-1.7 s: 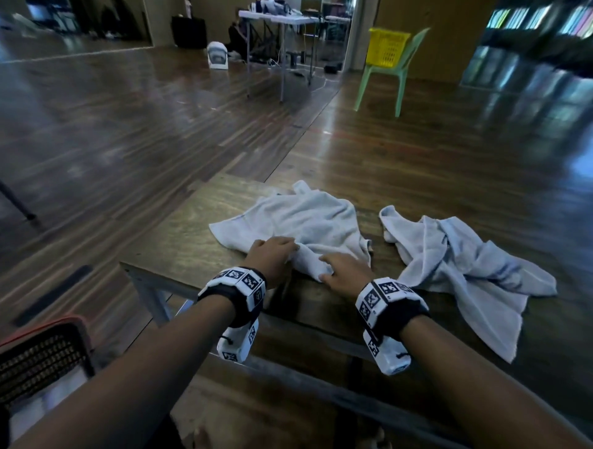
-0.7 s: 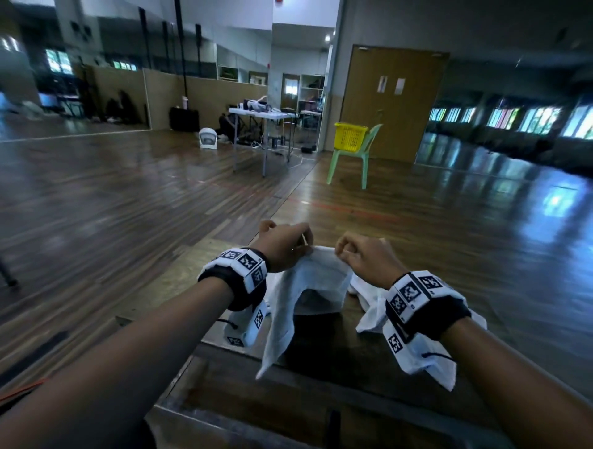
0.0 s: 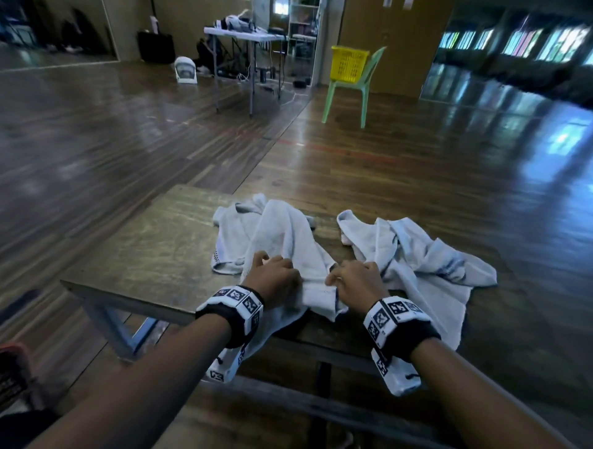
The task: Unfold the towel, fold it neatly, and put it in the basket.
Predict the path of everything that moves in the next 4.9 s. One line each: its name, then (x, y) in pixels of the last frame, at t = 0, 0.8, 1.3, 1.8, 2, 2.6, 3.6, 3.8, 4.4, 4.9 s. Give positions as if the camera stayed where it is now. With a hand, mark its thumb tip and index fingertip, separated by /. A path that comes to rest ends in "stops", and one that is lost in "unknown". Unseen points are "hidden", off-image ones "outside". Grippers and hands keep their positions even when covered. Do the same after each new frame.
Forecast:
white towel with checkered stripe: (289, 255) (284, 256) (286, 261) (288, 259) (286, 264) (292, 284) (297, 173) hidden (347, 186) outside
left hand: (292, 283)/(299, 280) (289, 310)/(287, 305) (280, 311)/(282, 308) (237, 328)/(247, 317) (227, 322)/(236, 317) (220, 319)/(223, 317) unknown
right hand: (337, 279)/(325, 283) (330, 317)/(325, 305) (327, 315)/(325, 307) (340, 323)/(338, 319) (330, 335)/(341, 322) (374, 360)/(368, 351) unknown

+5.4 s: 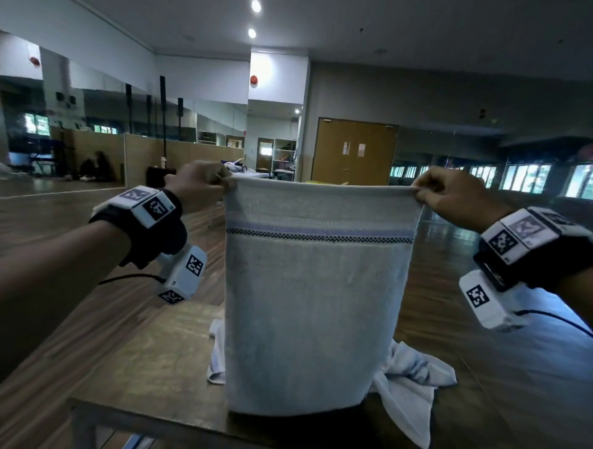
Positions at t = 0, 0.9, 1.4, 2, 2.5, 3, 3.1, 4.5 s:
white towel with checkered stripe: (313, 296) (302, 438) (301, 446) (301, 447) (302, 446) (301, 442) (301, 441) (294, 440)
left hand: (234, 186)/(230, 192) (238, 407)/(232, 410) (237, 399)/(232, 399) (237, 388)/(236, 395) (240, 399)/(235, 394) (242, 388)/(239, 381) (243, 389)/(238, 380) (233, 394)/(231, 393)
right hand: (411, 194)/(409, 194) (362, 415)/(356, 413) (362, 411)/(359, 411) (353, 401)/(350, 396) (353, 400)/(353, 398) (353, 402)/(352, 401) (354, 400)/(354, 400) (354, 407)/(355, 404)

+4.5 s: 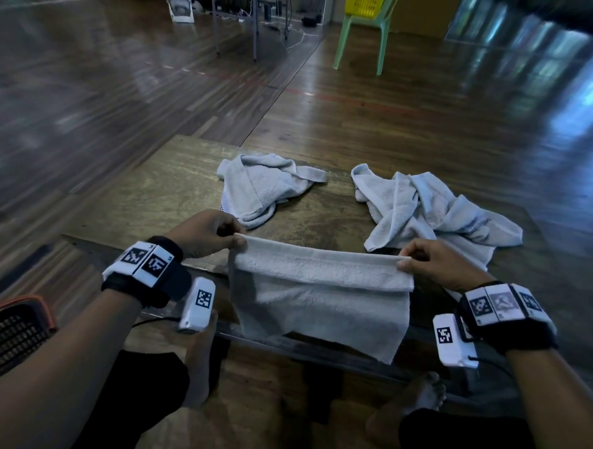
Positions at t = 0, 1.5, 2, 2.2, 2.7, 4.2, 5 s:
white towel with checkered stripe: (320, 292) (361, 399) (355, 408) (355, 410) (366, 404) (348, 327) (340, 303)
left hand: (245, 243)/(243, 241) (183, 266)/(198, 227) (178, 295)/(197, 234) (209, 290)/(218, 240) (205, 301)/(205, 294) (237, 195)/(224, 197) (247, 281)/(244, 281)
right hand: (396, 264)/(398, 261) outside/(575, 286) outside/(577, 337) outside/(557, 315) (586, 361)/(574, 349) (520, 247)/(521, 248) (449, 323)/(446, 321)

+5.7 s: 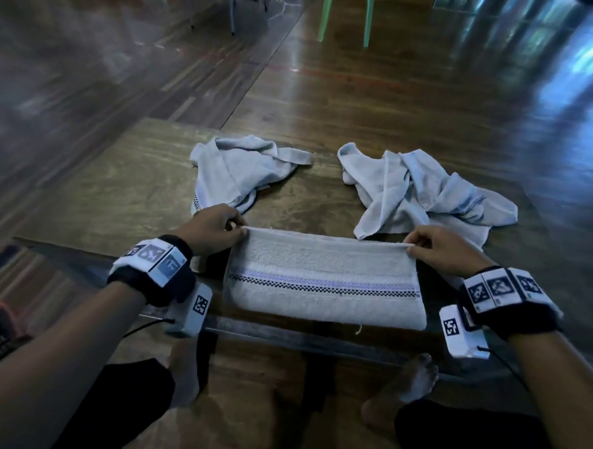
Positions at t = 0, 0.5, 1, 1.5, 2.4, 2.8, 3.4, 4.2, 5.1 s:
white towel with checkered stripe: (324, 280) (323, 275) (325, 275) (325, 276) (324, 241) (326, 241) (326, 241) (307, 256) (288, 252)
left hand: (245, 228)/(242, 227) (247, 226)/(245, 224) (246, 226)/(244, 225) (248, 234)/(244, 228) (228, 261)/(232, 253) (250, 264)/(257, 256) (241, 261)/(247, 255) (229, 254)/(218, 260) (222, 238)/(206, 235)
right hand: (407, 249)/(405, 247) (403, 248)/(403, 246) (402, 245)/(403, 245) (401, 252)/(400, 247) (414, 284)/(410, 277) (396, 281)/(391, 272) (398, 284)/(390, 273) (318, 231)/(320, 235) (268, 187)/(265, 185)

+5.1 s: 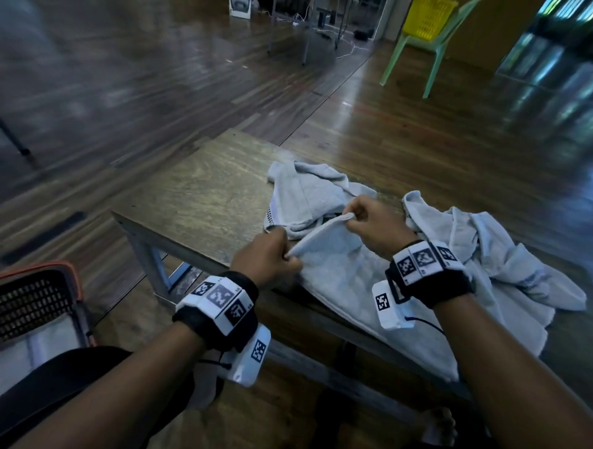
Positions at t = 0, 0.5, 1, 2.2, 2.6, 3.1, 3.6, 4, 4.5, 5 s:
white towel with checkered stripe: (357, 287) (387, 302) (385, 299) (383, 315) (385, 312) (391, 318) (379, 324) (379, 327) (383, 325) (382, 322)
left hand: (298, 258)/(284, 252) (365, 283)/(370, 265) (382, 350)/(383, 335) (383, 290)/(395, 272) (361, 296)/(350, 296) (363, 273)/(363, 265) (364, 274)/(366, 267) (364, 279)/(360, 273) (368, 272)/(362, 268) (365, 267)/(358, 264)
right hand: (347, 220)/(345, 217) (412, 235)/(411, 229) (424, 277)/(428, 280) (412, 322)/(404, 322) (409, 300)/(390, 284) (418, 289)/(413, 285) (420, 299)/(421, 293) (415, 300)/(409, 289) (423, 296)/(428, 296) (426, 294)/(427, 290)

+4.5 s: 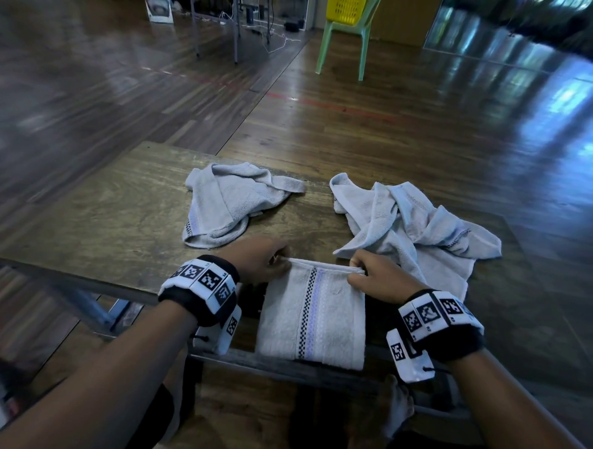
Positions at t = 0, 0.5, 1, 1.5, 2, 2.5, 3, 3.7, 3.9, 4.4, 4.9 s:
white towel with checkered stripe: (313, 313) (314, 309) (315, 312) (315, 309) (315, 306) (320, 303) (315, 304) (319, 306) (315, 308) (314, 355) (265, 430)
left hand: (290, 264)/(285, 261) (289, 259)/(284, 257) (302, 264)/(307, 261) (298, 261)/(297, 259) (296, 255)/(298, 254) (320, 292)/(314, 260) (296, 277)/(291, 251) (286, 289)/(269, 294) (285, 289)/(271, 297) (276, 334)/(278, 338) (197, 384)/(202, 382)
right hand: (347, 276)/(352, 274) (351, 273)/(351, 269) (350, 275)/(351, 267) (350, 271)/(352, 270) (348, 270)/(344, 272) (332, 287)/(342, 266) (341, 289)/(344, 264) (349, 296)/(368, 314) (350, 292)/(369, 308) (349, 343)/(344, 341) (348, 412)/(339, 384)

